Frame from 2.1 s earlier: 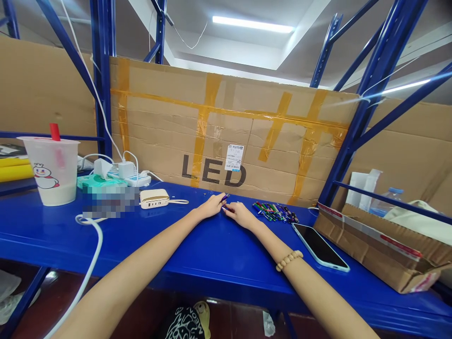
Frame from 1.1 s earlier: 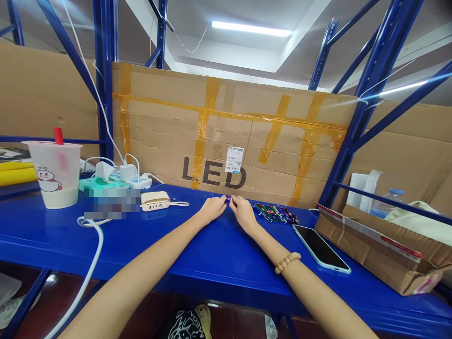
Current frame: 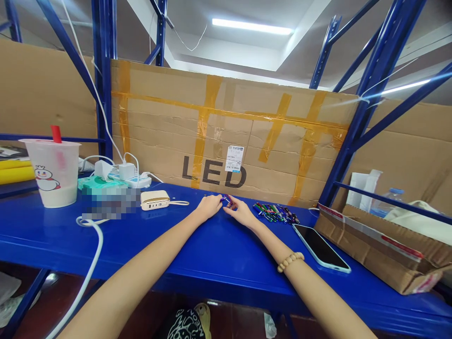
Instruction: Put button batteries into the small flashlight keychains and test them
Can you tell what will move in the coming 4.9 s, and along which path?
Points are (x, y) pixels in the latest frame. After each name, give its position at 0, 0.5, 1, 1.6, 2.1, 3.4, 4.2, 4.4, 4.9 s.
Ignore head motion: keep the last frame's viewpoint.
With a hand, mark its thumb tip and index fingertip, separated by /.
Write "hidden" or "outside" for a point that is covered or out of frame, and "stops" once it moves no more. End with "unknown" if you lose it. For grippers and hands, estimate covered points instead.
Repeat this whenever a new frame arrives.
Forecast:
purple flashlight keychain: (230, 201) (246, 207) (267, 191) (312, 190) hidden hidden hidden hidden hidden
purple flashlight keychain: hidden hidden hidden hidden hidden (257, 205) (235, 208) stops
left hand: (221, 203)/(221, 202) (218, 204)/(216, 204) (208, 199)/(209, 196) (208, 194)/(211, 195) (209, 199)/(210, 200) (217, 204)/(220, 206) (227, 202)/(228, 202) (231, 205)/(229, 210) (232, 210)/(230, 210)
right hand: (224, 206)/(223, 199) (249, 211)/(250, 211) (264, 195)/(264, 191) (308, 193)/(308, 186) (283, 197)/(279, 193) (256, 207)/(257, 206) (236, 211)/(236, 214) (234, 213)/(232, 213) (232, 212)/(229, 216)

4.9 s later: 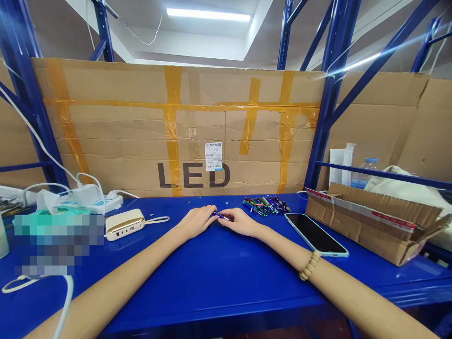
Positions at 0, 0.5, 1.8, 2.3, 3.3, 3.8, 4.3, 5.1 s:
purple flashlight keychain: (222, 216) (220, 216) (226, 217) (225, 216) (225, 217) (223, 218) (215, 218) (191, 210)
left hand: (219, 216)/(217, 216) (207, 198)/(212, 203) (204, 199)/(212, 207) (205, 200)/(212, 208) (205, 200)/(213, 209) (207, 200)/(213, 209) (212, 206)/(215, 209) (194, 210)/(196, 208)
right hand: (218, 219)/(216, 223) (221, 216)/(214, 214) (217, 219)/(216, 222) (217, 218)/(216, 221) (216, 221)/(216, 223) (216, 220)/(215, 223) (219, 215)/(213, 220) (237, 209)/(241, 203)

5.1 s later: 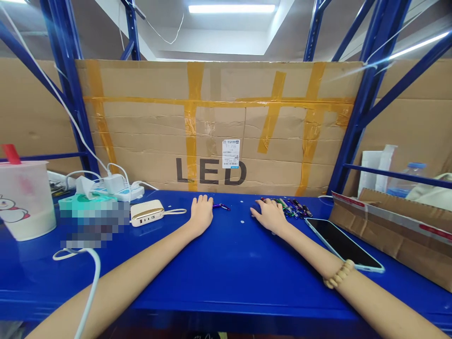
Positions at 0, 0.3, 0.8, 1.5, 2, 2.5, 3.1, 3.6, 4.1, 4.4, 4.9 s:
blue flashlight keychain: hidden (261, 206) (246, 210) (244, 214) stops
left hand: (209, 205)/(212, 204) (201, 205)/(206, 202) (231, 216)/(230, 218) stops
right hand: (253, 208)/(257, 202) (257, 208)/(260, 202) (250, 214)/(243, 208) (243, 218)/(239, 214) stops

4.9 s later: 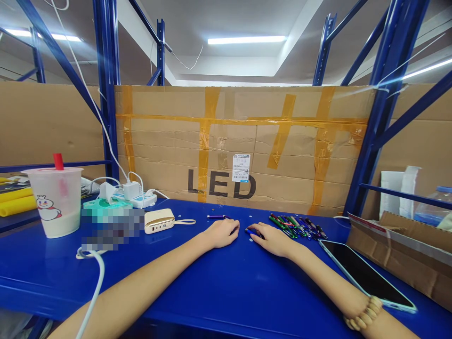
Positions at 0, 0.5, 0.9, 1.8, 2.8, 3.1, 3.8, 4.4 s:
blue flashlight keychain: (252, 232) (253, 232) (251, 231) (244, 223) (249, 227) (251, 227) (250, 228) (241, 226)
left hand: (237, 230)/(238, 233) (237, 230)/(238, 233) (238, 230)/(238, 232) (241, 224)/(239, 224) (235, 221)/(239, 215) (230, 209)/(233, 213) (229, 210)/(233, 217) (236, 212)/(236, 223)
right hand: (251, 235)/(247, 229) (251, 234)/(247, 229) (249, 234)/(247, 231) (246, 225)/(245, 223) (244, 226)/(242, 234) (244, 226)/(241, 232) (243, 227)/(239, 233) (243, 229)/(236, 229)

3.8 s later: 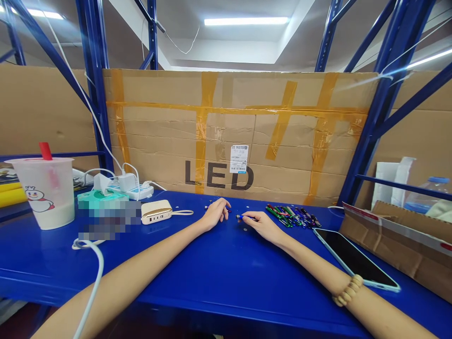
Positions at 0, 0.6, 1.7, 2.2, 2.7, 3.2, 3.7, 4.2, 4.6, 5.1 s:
blue flashlight keychain: (247, 218) (239, 216) (238, 209) (240, 211) (237, 213) (233, 217) (237, 217) (238, 217) (240, 218) (231, 212)
left hand: (226, 201)/(230, 208) (233, 203)/(233, 214) (230, 199)/(227, 217) (239, 213)/(237, 218) (240, 217)/(238, 219) (236, 218)/(232, 224) (239, 215)/(233, 222) (240, 217)/(236, 221) (243, 222)/(237, 220) (232, 215)/(233, 213)
right hand: (241, 217)/(236, 222) (240, 219)/(233, 219) (243, 215)/(239, 208) (241, 215)/(235, 208) (243, 213)/(242, 214) (243, 214)/(244, 209) (241, 218)/(237, 216) (244, 212)/(243, 213) (244, 210)/(244, 211) (243, 214)/(242, 215)

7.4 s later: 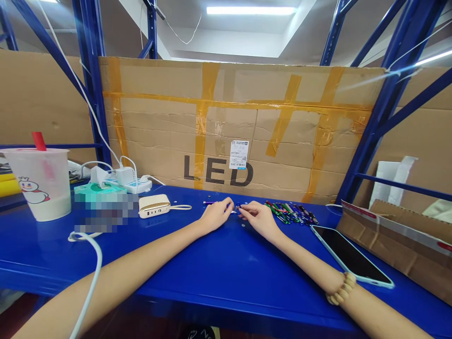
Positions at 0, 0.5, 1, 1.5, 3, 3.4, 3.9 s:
right hand: (239, 209)/(237, 210) (238, 213)/(240, 212) (237, 217)/(234, 212) (236, 219)/(232, 214) (246, 209)/(243, 211) (245, 199)/(241, 207) (245, 199)/(244, 202)

